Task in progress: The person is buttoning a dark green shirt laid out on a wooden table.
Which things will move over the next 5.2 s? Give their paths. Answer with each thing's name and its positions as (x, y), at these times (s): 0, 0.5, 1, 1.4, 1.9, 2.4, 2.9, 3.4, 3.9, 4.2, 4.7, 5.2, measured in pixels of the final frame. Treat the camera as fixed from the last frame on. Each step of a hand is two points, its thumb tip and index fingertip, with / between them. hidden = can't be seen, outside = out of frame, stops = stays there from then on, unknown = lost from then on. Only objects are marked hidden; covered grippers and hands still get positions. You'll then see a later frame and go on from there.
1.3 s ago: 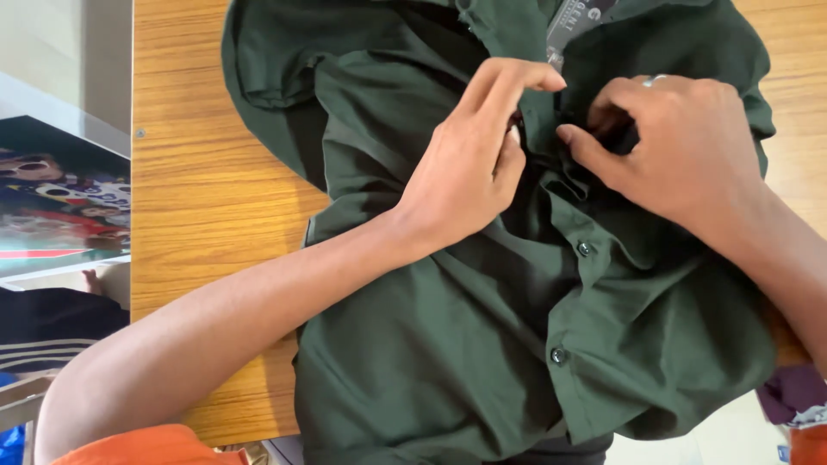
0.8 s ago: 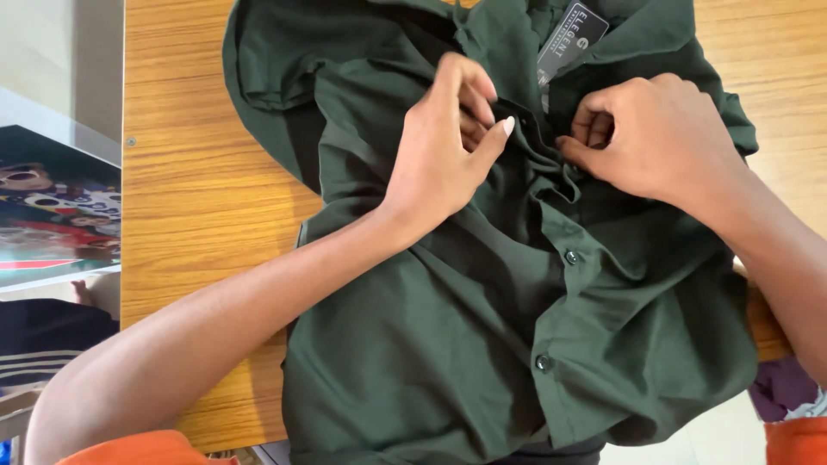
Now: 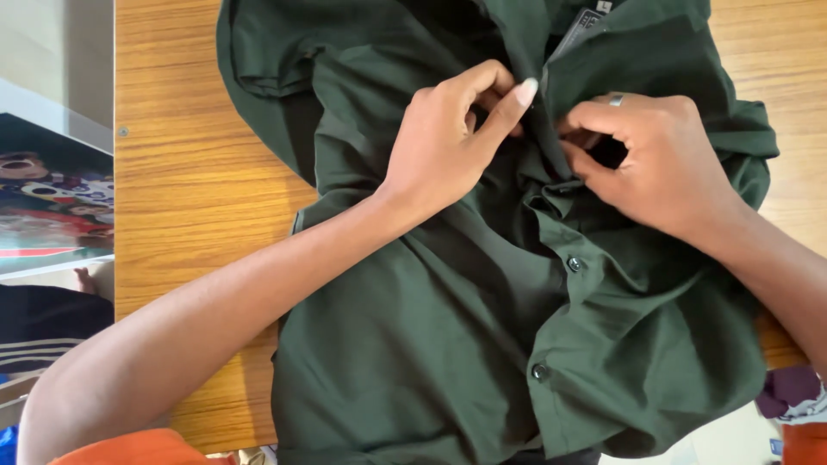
left hand: (529, 88)/(508, 109) (545, 107)/(515, 112) (560, 129)/(523, 135) (562, 124)/(512, 137) (569, 138)/(531, 145) (549, 126)/(541, 129) (555, 130)/(546, 128) (554, 128)/(548, 127) (539, 130)/(539, 130) (532, 133)/(537, 135) (517, 140)/(534, 144) (537, 141)/(528, 143)
right hand: (571, 145)/(573, 123) (568, 156)/(573, 129) (604, 105)/(612, 108) (609, 104)/(615, 106) (603, 133)/(634, 88) (607, 131)/(645, 80) (601, 136)/(638, 92) (596, 134)/(635, 92) (577, 137)/(588, 121) (586, 136)/(589, 129) (570, 141)/(582, 130) (569, 133)/(567, 118)

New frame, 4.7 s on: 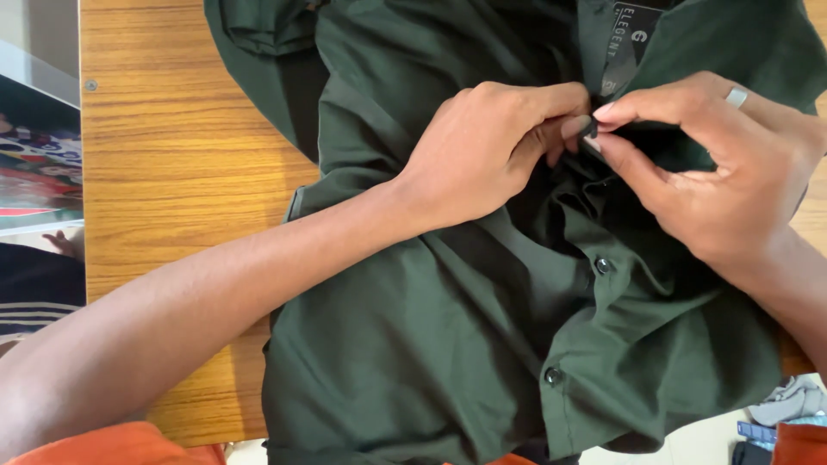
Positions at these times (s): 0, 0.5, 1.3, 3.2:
left hand: (547, 124)/(565, 130) (571, 127)/(559, 128) (571, 140)/(567, 126) unknown
right hand: (606, 129)/(625, 118) (606, 120)/(612, 103) (608, 126)/(632, 93) (639, 192)/(645, 142)

